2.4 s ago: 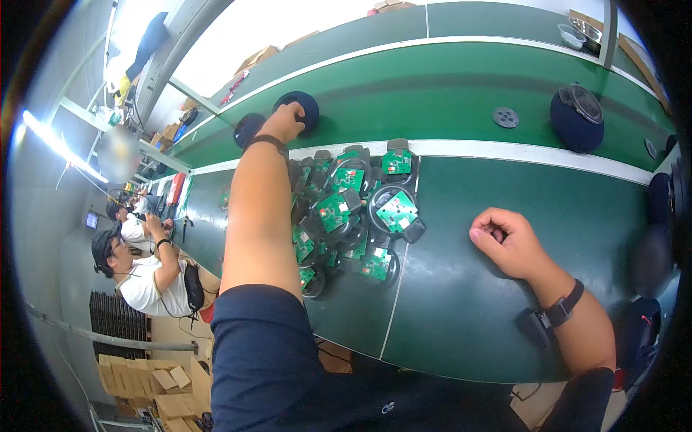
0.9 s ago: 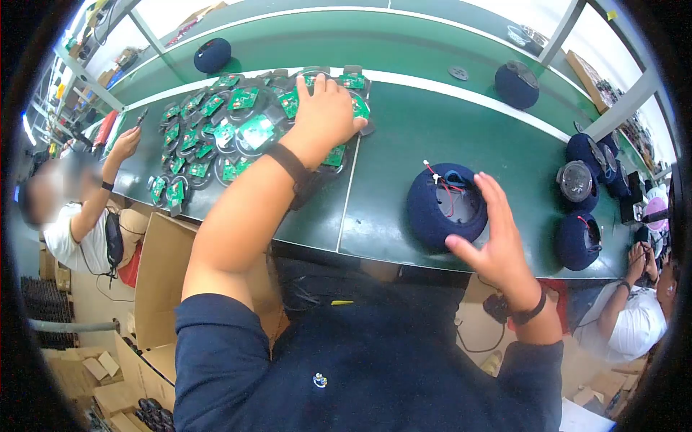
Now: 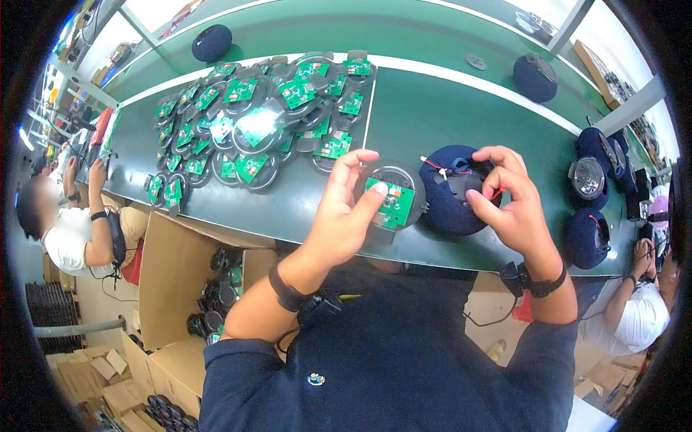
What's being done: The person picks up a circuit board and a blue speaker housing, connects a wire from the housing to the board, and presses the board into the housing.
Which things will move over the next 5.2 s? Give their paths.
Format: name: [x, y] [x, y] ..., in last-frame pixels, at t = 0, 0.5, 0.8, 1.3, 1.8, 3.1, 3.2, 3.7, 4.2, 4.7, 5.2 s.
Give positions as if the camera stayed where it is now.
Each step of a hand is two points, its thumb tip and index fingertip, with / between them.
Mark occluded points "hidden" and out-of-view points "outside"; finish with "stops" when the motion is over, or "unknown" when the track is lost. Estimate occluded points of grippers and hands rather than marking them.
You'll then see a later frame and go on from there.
green circuit board on round gray cover: [390, 202] [401, 186] [403, 188] [422, 192] [438, 189] [439, 184] [437, 183] [442, 185] [444, 178] stops
left hand: [384, 190]/[376, 155] [404, 198]/[386, 135] [408, 194]/[379, 137] [429, 197]/[424, 151] [448, 196]/[428, 147] [444, 192]/[408, 150] [442, 188]/[405, 148] [449, 193]/[410, 153] [450, 191]/[423, 141] [458, 175]/[437, 128] [456, 169]/[442, 133]
right hand: [472, 201]/[488, 200] [465, 184]/[457, 176] [456, 198]/[452, 193] [454, 209]/[457, 200] [471, 205]/[473, 202] [482, 188]/[483, 188] [466, 191]/[467, 190] [461, 197]/[466, 195] [463, 202]/[467, 192] [468, 200]/[470, 189] [468, 194]/[468, 186]

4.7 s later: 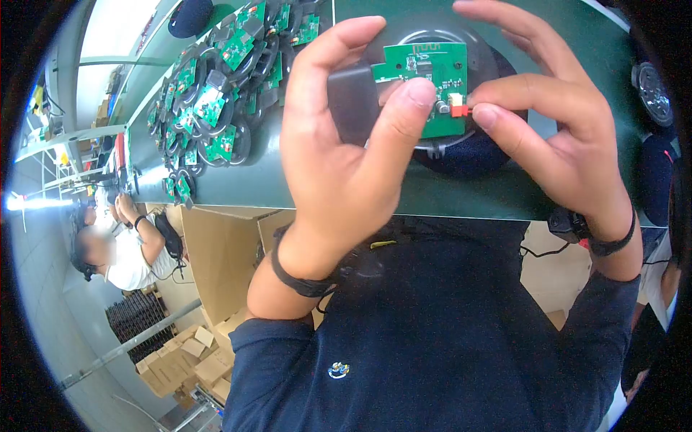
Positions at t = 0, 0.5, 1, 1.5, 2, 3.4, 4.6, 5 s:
green circuit board on round gray cover: [423, 90] [430, 89] [431, 112] [472, 218] [470, 191] [418, 103] [448, 78] [453, 74]
left hand: [429, 95]/[360, 21] [431, 81]/[392, 23] [435, 119]/[382, 55] [456, 255]/[470, 271] [448, 222]/[433, 211] [408, 111]/[360, 44] [448, 82]/[405, 11] [456, 79]/[395, 9]
right hand: [479, 130]/[478, 111] [469, 123]/[467, 107] [488, 125]/[498, 122] [471, 103]/[471, 75] [474, 106]/[476, 86] [496, 124]/[498, 111] [486, 107]/[488, 92] [505, 105]/[508, 93]

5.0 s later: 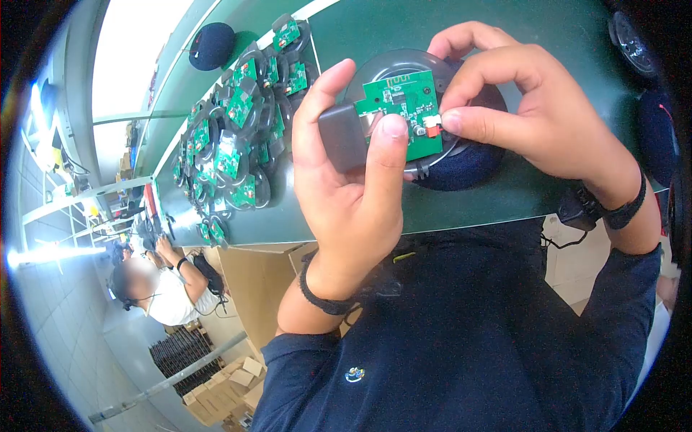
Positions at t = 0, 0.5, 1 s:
green circuit board on round gray cover: [400, 114] [416, 110] [418, 113]
left hand: [400, 120]/[341, 68] [413, 117]/[359, 58] [420, 119]/[350, 65]
right hand: [460, 124]/[462, 111] [462, 131]/[469, 121] [465, 132]/[480, 117]

